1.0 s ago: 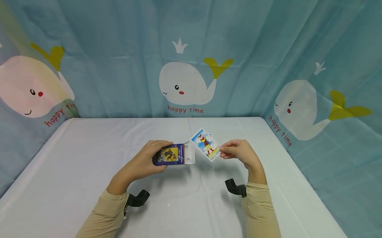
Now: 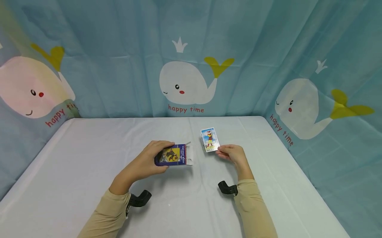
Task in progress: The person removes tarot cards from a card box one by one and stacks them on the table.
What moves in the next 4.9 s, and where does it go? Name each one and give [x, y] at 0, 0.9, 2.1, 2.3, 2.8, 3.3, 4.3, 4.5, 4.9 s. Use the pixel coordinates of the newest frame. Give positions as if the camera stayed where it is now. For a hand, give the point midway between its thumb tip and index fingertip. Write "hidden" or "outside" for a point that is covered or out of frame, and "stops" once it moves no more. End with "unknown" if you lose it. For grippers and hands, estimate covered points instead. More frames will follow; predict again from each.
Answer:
right hand: [216, 149] [214, 148] [213, 149] [214, 149] [214, 150] [211, 150] [197, 148] [196, 148] [193, 151]

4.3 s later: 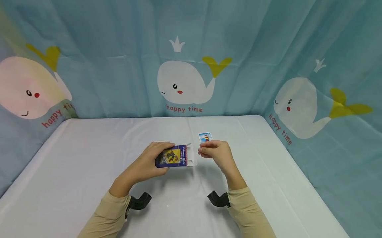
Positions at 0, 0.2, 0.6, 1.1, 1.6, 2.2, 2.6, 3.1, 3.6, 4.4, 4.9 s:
white tarot card with line drawing: hidden hidden hidden hidden hidden [194, 159] [194, 158] [198, 160] [202, 158] [203, 162] [204, 153]
right hand: [196, 148] [195, 149] [191, 152] [188, 154] [188, 154] [189, 154] [192, 152] [196, 153] [210, 151] [214, 162] [216, 158]

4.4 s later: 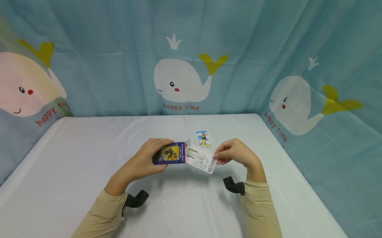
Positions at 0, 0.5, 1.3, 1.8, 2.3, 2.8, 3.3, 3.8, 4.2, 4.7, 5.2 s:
white tarot card with line drawing: [201, 159] [201, 149] [208, 132] [207, 133] [206, 135] [205, 136] stops
right hand: [211, 158] [213, 154] [217, 140] [214, 142] [211, 142] [210, 144] [209, 146] stops

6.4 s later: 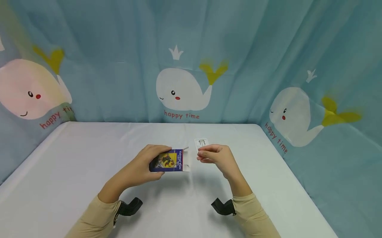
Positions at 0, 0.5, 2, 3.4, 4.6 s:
right hand: [195, 152] [199, 154] [187, 155] [185, 158] [195, 153]

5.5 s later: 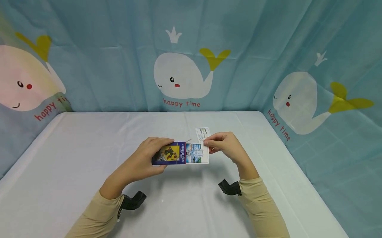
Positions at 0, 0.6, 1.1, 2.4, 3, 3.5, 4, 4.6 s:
purple tarot card box: [169, 153] [167, 152] [163, 149] stops
blue and white tarot card: [195, 153] [196, 152] [196, 156] [206, 132] [205, 133] [205, 136] stops
left hand: [166, 154] [162, 153] [158, 151] stops
right hand: [201, 144] [204, 143] [206, 156] [212, 140] [210, 139] [209, 142] stops

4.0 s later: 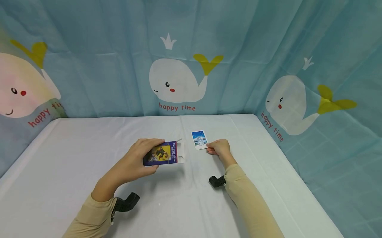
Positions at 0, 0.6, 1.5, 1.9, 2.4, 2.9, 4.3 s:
right hand: [204, 146] [204, 146] [206, 145] [201, 144] [194, 144] [191, 145] [183, 151]

